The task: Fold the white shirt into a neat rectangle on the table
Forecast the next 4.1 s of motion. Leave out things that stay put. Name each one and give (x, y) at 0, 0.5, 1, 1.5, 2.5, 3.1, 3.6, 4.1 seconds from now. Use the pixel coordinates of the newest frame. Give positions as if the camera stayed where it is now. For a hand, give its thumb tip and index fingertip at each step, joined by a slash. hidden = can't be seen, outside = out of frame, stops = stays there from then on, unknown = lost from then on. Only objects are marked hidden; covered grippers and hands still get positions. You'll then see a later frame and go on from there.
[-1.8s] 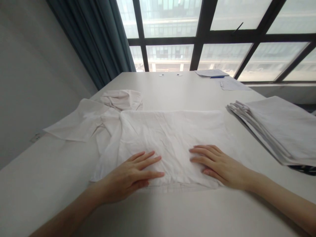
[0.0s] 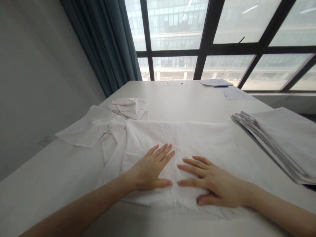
left hand: (170, 184)/(174, 155) (172, 163)/(168, 140) (177, 144)/(172, 129) (153, 137)/(150, 125) (128, 122)/(128, 115) (129, 123)/(127, 116) (130, 125)/(128, 116) (133, 126)/(131, 117)
right hand: (200, 207)/(180, 185) (193, 157)/(183, 149) (180, 141)/(176, 130) (205, 133)/(202, 124) (227, 124)/(224, 119) (229, 124)/(225, 115) (229, 126)/(223, 120) (227, 125)/(224, 120)

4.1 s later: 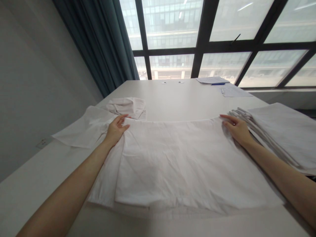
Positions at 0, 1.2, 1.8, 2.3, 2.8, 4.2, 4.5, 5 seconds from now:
right hand: (224, 122)/(220, 117) (226, 120)/(224, 113) (228, 118)/(226, 113) (232, 118)/(227, 113) (230, 116)/(230, 117) (225, 116)/(226, 117) (225, 119)/(224, 118) (225, 119)/(224, 119)

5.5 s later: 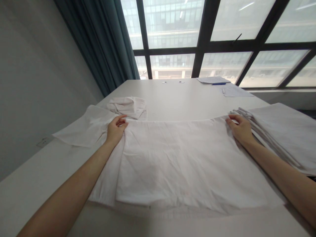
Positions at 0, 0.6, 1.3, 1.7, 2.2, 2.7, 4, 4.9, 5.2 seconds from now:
left hand: (128, 124)/(127, 116) (128, 123)/(127, 116) (128, 123)/(126, 115) (128, 123)/(128, 115) (127, 123)/(129, 118) (130, 124)/(133, 120) (140, 128)/(142, 121) (176, 144)/(172, 124) (176, 142)/(172, 124)
right hand: (227, 119)/(226, 118) (226, 120)/(226, 118) (226, 120)/(226, 117) (226, 120)/(226, 117) (227, 119)/(228, 117) (227, 119)/(228, 112) (214, 126)/(211, 117) (179, 137)/(177, 125) (180, 137)/(177, 125)

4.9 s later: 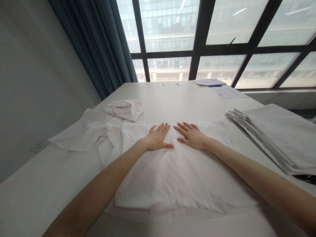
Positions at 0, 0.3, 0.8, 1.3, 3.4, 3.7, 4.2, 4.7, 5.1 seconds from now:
left hand: (174, 147)/(170, 126) (174, 144)/(170, 127) (170, 145)/(167, 129) (165, 145)/(164, 129) (122, 131)/(125, 123) (125, 130)/(125, 124) stops
right hand: (177, 139)/(174, 127) (177, 139)/(175, 127) (182, 139)/(179, 127) (193, 136)/(189, 126) unknown

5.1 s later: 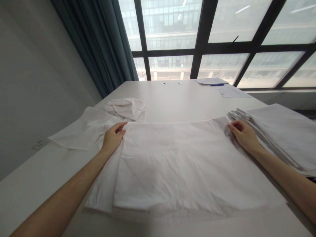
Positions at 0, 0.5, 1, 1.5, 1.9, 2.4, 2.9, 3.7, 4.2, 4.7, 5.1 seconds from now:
left hand: (125, 131)/(127, 123) (125, 131)/(127, 123) (125, 131)/(129, 126) (147, 135)/(148, 128) (177, 139)/(173, 127) (175, 141)/(170, 126) (154, 139)/(149, 126) (174, 187)/(177, 160) (160, 203)/(175, 183) (158, 202)/(172, 183) (152, 184)/(165, 184)
right hand: (227, 124)/(230, 127) (225, 129)/(226, 122) (217, 134)/(214, 126) (215, 134)/(206, 128) (183, 134)/(178, 126) (181, 136)/(178, 126) (200, 134)/(197, 124) (194, 175)/(185, 155) (213, 196)/(197, 173) (215, 193)/(200, 170) (215, 190)/(200, 169)

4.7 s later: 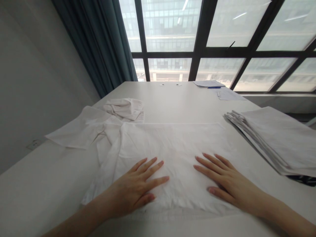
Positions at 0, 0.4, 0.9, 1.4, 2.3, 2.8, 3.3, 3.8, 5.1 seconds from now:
left hand: (155, 198)/(169, 180) (149, 181)/(162, 180) (151, 184)/(158, 185) (148, 180)/(153, 182) (148, 182)/(157, 182) (152, 199)/(165, 178) (152, 200)/(164, 177) (149, 193)/(158, 167) unknown
right hand: (209, 190)/(195, 168) (209, 187)/(195, 167) (200, 169)/(190, 158) (196, 162)/(187, 153) (196, 162)/(187, 153) (197, 167)/(186, 152) (199, 170)/(188, 155) (206, 172)/(195, 156) (228, 142)/(230, 135)

